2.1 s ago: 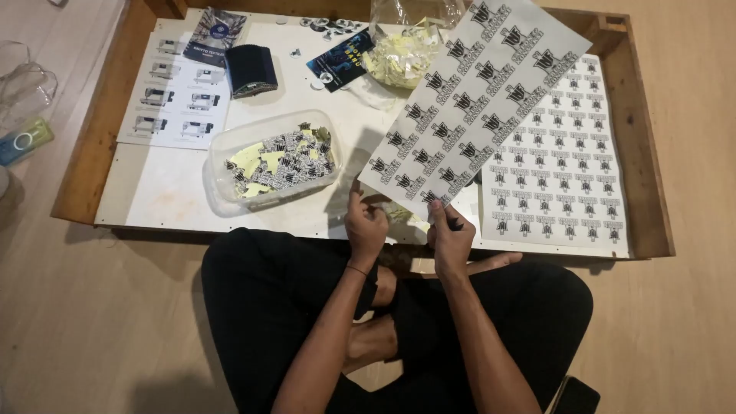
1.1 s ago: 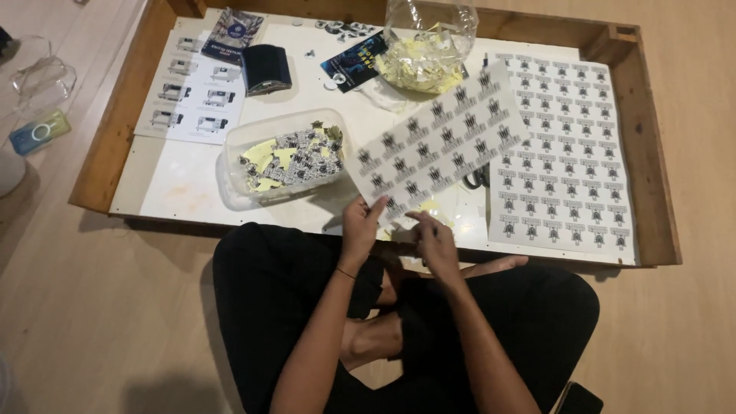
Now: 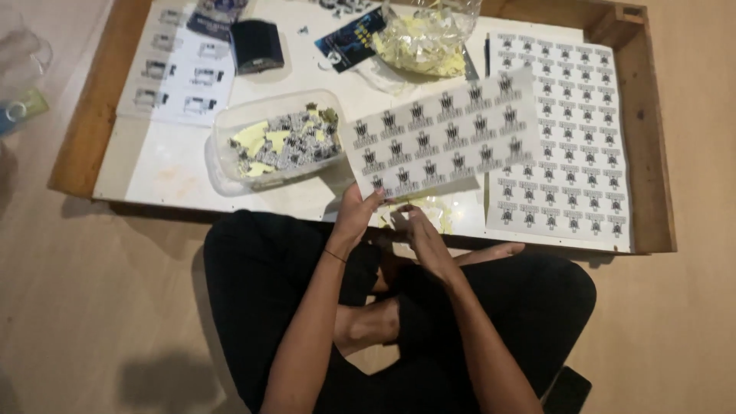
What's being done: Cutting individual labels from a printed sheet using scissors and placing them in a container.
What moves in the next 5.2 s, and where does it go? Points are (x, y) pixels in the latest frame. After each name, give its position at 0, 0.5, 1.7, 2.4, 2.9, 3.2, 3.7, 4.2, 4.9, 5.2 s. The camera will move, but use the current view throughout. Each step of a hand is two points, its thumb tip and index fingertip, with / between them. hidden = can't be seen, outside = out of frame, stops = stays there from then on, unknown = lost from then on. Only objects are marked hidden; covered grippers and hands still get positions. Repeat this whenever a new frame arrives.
printed label sheet with three rows of logos: (440, 135) (441, 127) (444, 141) (419, 153) (424, 157) (425, 160) (424, 160) (411, 152) (444, 157) (425, 151)
small black thread snips: (405, 215) (401, 207) (400, 206) (397, 211) (400, 213) (400, 211) (402, 208) (450, 204) (464, 209) (448, 208)
left hand: (380, 191)/(381, 183) (385, 190)/(384, 183) (391, 196)/(390, 190) (372, 178)/(376, 175) (380, 188)/(384, 185) (381, 191)/(384, 183) (384, 192)/(385, 182) (365, 169)/(367, 174) (395, 199)/(392, 203) (388, 194)/(379, 182)
right hand: (411, 210)/(391, 210) (406, 214)/(396, 204) (405, 204)/(398, 223) (404, 210)/(391, 221) (404, 207)/(397, 224) (402, 207)/(399, 226) (404, 207)/(399, 224) (442, 198)/(430, 213) (445, 194)/(448, 217) (465, 199)/(438, 222)

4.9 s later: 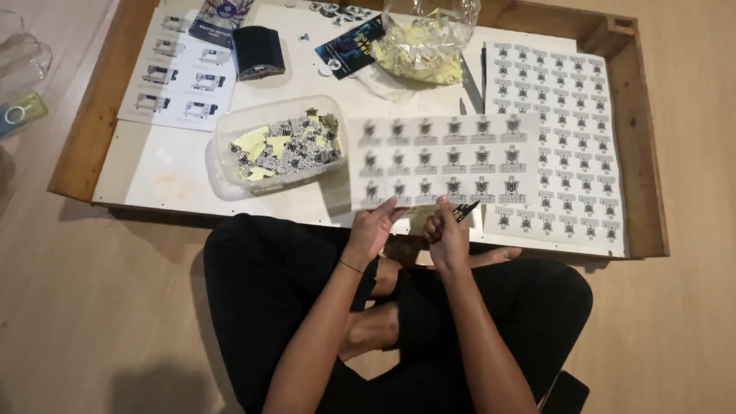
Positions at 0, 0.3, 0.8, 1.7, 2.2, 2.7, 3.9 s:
printed label sheet with three rows of logos: (443, 161) (424, 155) (414, 166) (415, 174) (417, 175) (421, 178) (423, 188)
small black thread snips: (462, 213) (447, 211) (405, 220) (405, 217) (407, 217) (407, 215) (433, 236)
left hand: (394, 202)/(391, 206) (387, 197)/(378, 185) (391, 201)/(379, 193) (396, 205)/(385, 199) (394, 209)/(379, 195) (396, 210)/(385, 198) (395, 207)/(378, 194)
right hand: (444, 198)/(446, 220) (463, 202)/(436, 225) (412, 222)/(396, 225) (412, 215)/(397, 223) (412, 214)/(400, 225) (412, 214)/(400, 222) (424, 242)/(431, 259)

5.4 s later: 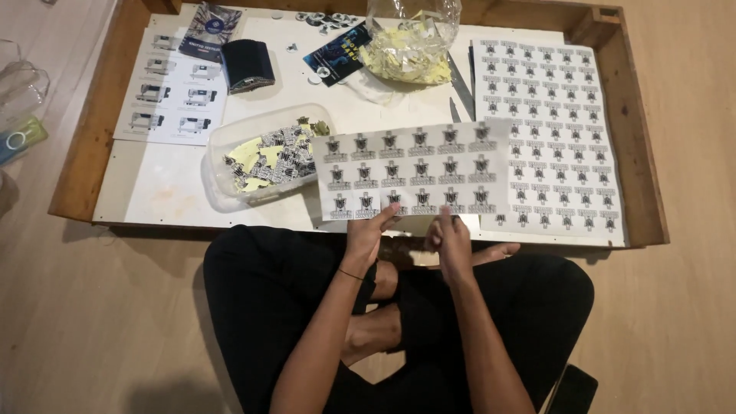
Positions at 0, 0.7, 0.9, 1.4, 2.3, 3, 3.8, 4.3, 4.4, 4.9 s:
printed label sheet with three rows of logos: (409, 171) (400, 176) (400, 175) (396, 177) (401, 185) (402, 188) (380, 179) (393, 176) (395, 169) (368, 176)
small black thread snips: (453, 221) (407, 226) (408, 222) (409, 218) (413, 216) (411, 217) (427, 230) (472, 215) (469, 215) (430, 218)
left hand: (398, 211)/(384, 194) (401, 210)/(391, 201) (401, 206)/(395, 203) (403, 205)/(390, 193) (405, 217)/(391, 205) (405, 215)/(397, 206) (389, 207)/(379, 202) (384, 203)/(383, 218) (389, 206)/(381, 219) (386, 195)/(382, 197)
right hand: (446, 207)/(443, 232) (415, 225)/(395, 225) (415, 224)/(395, 227) (415, 222)/(397, 235) (419, 220)/(408, 235) (417, 220)/(410, 233) (419, 229)/(425, 254) (450, 202)/(451, 218) (445, 204)/(445, 216) (435, 219)/(416, 226)

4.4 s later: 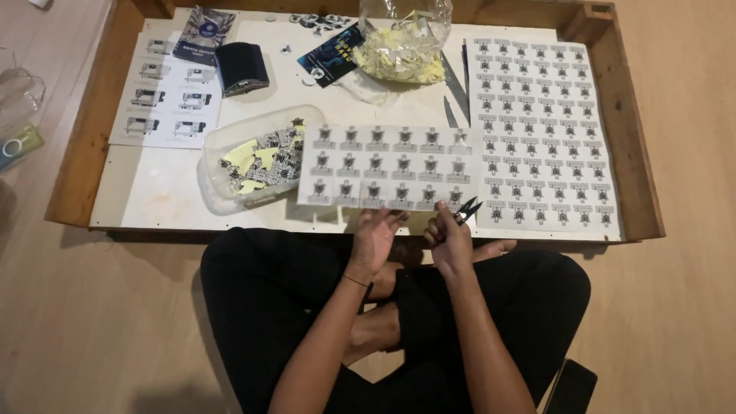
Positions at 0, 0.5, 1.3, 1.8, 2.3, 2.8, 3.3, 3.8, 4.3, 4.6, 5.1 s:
printed label sheet with three rows of logos: (390, 168) (363, 176) (365, 179) (365, 178) (366, 181) (366, 180) (369, 184) (371, 188) (365, 184) (355, 179) (360, 188)
small black thread snips: (465, 213) (427, 216) (401, 221) (402, 218) (402, 217) (405, 215) (405, 217) (406, 212) (407, 221) (458, 218) (459, 213)
left hand: (384, 206)/(377, 219) (381, 194)/(378, 197) (384, 197)/(382, 206) (386, 190)/(383, 200) (389, 193)/(383, 196) (388, 193)/(384, 196) (388, 197)/(384, 202) (394, 197)/(389, 203) (385, 201)/(378, 202) (373, 202)/(368, 200) (406, 223)/(397, 222)
right hand: (441, 202)/(441, 214) (432, 217)/(413, 224) (407, 224)/(393, 215) (409, 223)/(393, 227) (406, 221)/(391, 222) (409, 220)/(395, 220) (409, 221)/(397, 226) (411, 218)/(404, 237) (408, 223)/(407, 241) (450, 206)/(445, 224) (436, 205)/(438, 219)

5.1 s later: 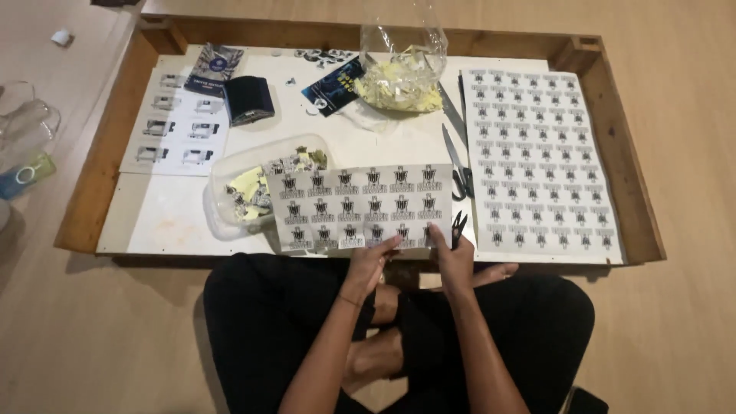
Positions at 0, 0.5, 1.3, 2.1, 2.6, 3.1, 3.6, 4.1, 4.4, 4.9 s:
printed label sheet with three rows of logos: (360, 207) (343, 195) (345, 201) (346, 204) (351, 205) (352, 208) (352, 203) (443, 178) (449, 198) (384, 151)
small black thread snips: (457, 230) (410, 240) (405, 242) (407, 235) (411, 229) (410, 229) (443, 235) (537, 163) (528, 152) (454, 221)
left hand: (405, 240)/(396, 239) (387, 219)/(377, 217) (390, 223)/(366, 215) (392, 214)/(379, 211) (404, 215)/(395, 230) (401, 222)/(397, 238) (397, 224)/(386, 227) (358, 236)/(373, 208) (402, 252)/(393, 239) (390, 215)/(373, 219)
right hand: (434, 222)/(436, 237) (416, 242)/(400, 245) (413, 242)/(402, 230) (412, 240)/(396, 239) (416, 232)/(404, 248) (413, 231)/(406, 247) (431, 230)/(427, 242) (520, 163)/(518, 172) (517, 153)/(505, 163) (440, 211)/(437, 218)

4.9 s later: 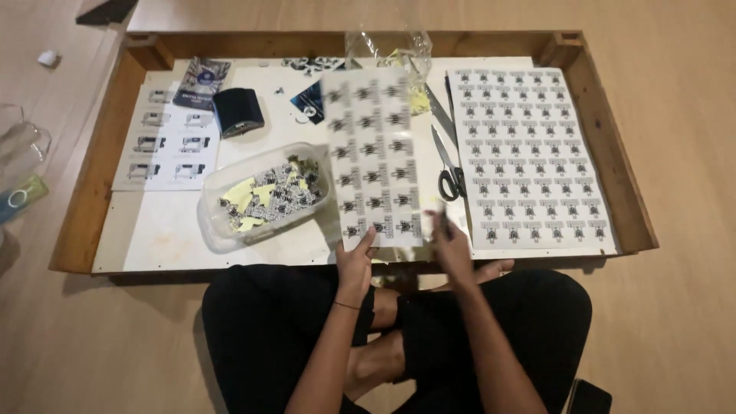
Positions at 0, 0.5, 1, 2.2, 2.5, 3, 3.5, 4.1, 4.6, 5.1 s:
printed label sheet with three rows of logos: (371, 159) (369, 165) (339, 146) (349, 149) (349, 150) (350, 150) (357, 155) stops
small black thread snips: (444, 224) (434, 227) (414, 255) (397, 244) (397, 243) (397, 240) (399, 238) stops
left hand: (380, 222)/(364, 226) (383, 236)/(375, 228) (364, 225)/(358, 218) (371, 229)/(366, 217) (370, 229)/(366, 218) (372, 228)/(368, 218) stops
right hand: (429, 215)/(427, 223) (419, 227)/(420, 237) (419, 239)/(404, 237) (402, 243)/(386, 242) (404, 242)/(387, 244) (401, 243)/(387, 249) (403, 240)/(391, 256) stops

